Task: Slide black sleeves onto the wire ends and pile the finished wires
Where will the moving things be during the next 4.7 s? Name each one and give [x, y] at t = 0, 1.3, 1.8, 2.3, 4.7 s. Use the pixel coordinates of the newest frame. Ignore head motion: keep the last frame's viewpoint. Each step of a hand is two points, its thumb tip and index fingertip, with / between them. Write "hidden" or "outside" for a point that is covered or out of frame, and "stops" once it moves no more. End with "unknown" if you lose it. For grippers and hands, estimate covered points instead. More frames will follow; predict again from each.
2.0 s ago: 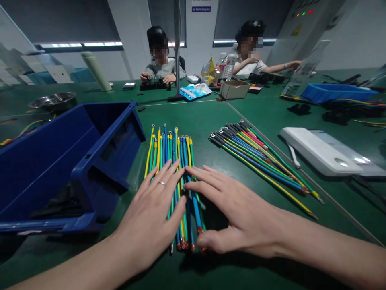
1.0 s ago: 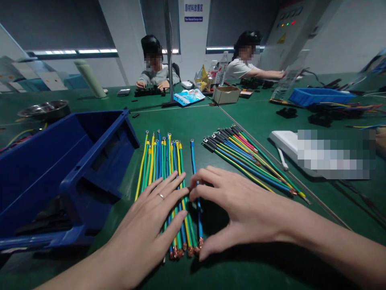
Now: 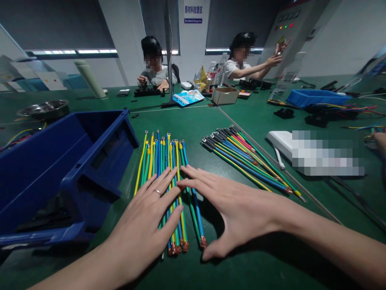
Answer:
blue wire with ring terminal: [194, 196] [194, 188] [193, 190] [202, 193] [220, 178]
right hand: [208, 267]/[179, 182] [189, 211]/[182, 184] [195, 191]/[185, 180] [198, 185]/[191, 177] [203, 180]/[210, 183]

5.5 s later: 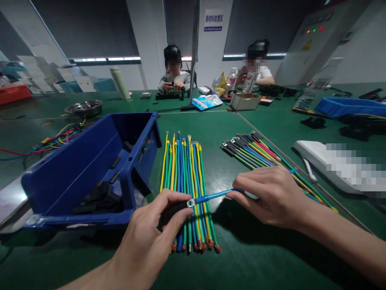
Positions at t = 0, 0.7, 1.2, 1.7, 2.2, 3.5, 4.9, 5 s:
black sleeve: [174, 211] [189, 198] [196, 203] [197, 193] [196, 193] [198, 187] hidden hidden
left hand: [189, 206]/[192, 201] [186, 204]/[191, 195] [194, 210]/[205, 199] [185, 198]/[192, 196] [184, 195]/[189, 213] [184, 199]/[191, 211] [194, 218]/[196, 181] [194, 220]/[195, 177]
right hand: [229, 193]/[243, 200] [231, 191]/[228, 188] [227, 198]/[225, 196] [226, 194]/[224, 190] [230, 188]/[226, 186] [228, 193]/[221, 187] [240, 174]/[239, 173] [226, 191]/[220, 173]

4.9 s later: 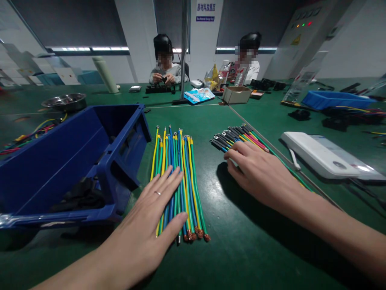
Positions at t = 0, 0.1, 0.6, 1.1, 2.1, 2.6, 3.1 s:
left hand: [182, 211]/[185, 174] [182, 212]/[183, 170] [191, 240]/[196, 191] [187, 231]/[198, 198] [187, 241]/[188, 184] [191, 242]/[190, 190] [190, 244]/[189, 193]
right hand: [229, 165]/[228, 165] [215, 183]/[209, 165] [203, 255]/[186, 181] [207, 242]/[185, 183] [202, 252]/[184, 184] [202, 240]/[184, 188] [201, 242]/[187, 209]

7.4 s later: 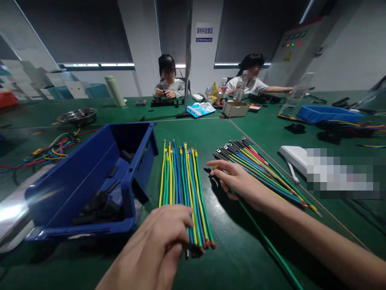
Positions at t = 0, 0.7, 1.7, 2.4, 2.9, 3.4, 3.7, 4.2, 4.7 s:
green wire with yellow-collared terminal: [255, 222] [223, 211] [245, 228] [256, 213] [258, 210] [260, 207] [258, 211] [249, 220] [250, 219]
black sleeve: [194, 251] [179, 202] [187, 212] [181, 209] [185, 212] [182, 213] [185, 214] [186, 222] [194, 216]
left hand: [170, 230]/[185, 232] [173, 202]/[181, 202] [181, 214]/[190, 215] [175, 209]/[185, 205] [176, 209]/[188, 210] [176, 210]/[185, 213] [178, 213]/[186, 211] [187, 220]/[194, 214] [185, 215]/[186, 226]
right hand: [213, 170]/[207, 164] [203, 178]/[196, 165] [208, 192]/[196, 176] [219, 207]/[207, 209] unknown

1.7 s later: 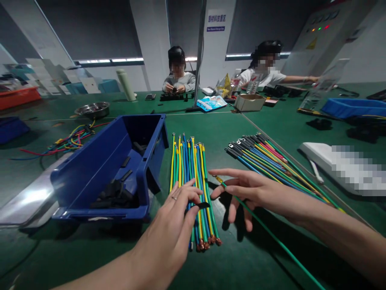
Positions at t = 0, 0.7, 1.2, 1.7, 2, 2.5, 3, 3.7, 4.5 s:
green wire with yellow-collared terminal: [262, 225] [281, 210] [282, 207] [283, 205] [280, 208] [269, 218] [269, 216] [264, 214] [262, 224]
black sleeve: [200, 205] [194, 200] [197, 204] [195, 205] [197, 206] [199, 213] [207, 209] [207, 208] [203, 205]
left hand: [193, 205]/[203, 207] [187, 200]/[198, 197] [189, 200]/[201, 202] [189, 201]/[197, 205] [190, 205]/[198, 203] [201, 212]/[207, 207] [197, 207]/[199, 218] [194, 202]/[195, 217] [192, 197]/[194, 214]
right hand: [222, 186]/[208, 170] [236, 201]/[222, 202] unknown

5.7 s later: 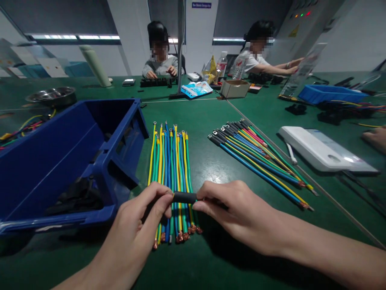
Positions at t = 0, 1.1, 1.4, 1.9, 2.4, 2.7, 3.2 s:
green wire with yellow-collared terminal: [238, 210] [238, 207] [242, 208] [239, 210] [235, 206] [239, 184] [253, 175]
black sleeve: [185, 197] [182, 194] [182, 196] [179, 199] [174, 201] [191, 164] [208, 140]
left hand: [173, 195]/[172, 211] [169, 195]/[168, 218] [170, 194]/[171, 214] [168, 196]/[170, 216] [163, 199]/[167, 223] [163, 193]/[172, 213] [190, 235]/[203, 223]
right hand: [196, 208]/[201, 214] [197, 204]/[199, 206] [197, 205]/[192, 193] [198, 209]/[188, 207] [197, 202]/[208, 214] [211, 178]/[213, 180] [242, 170]/[225, 164]

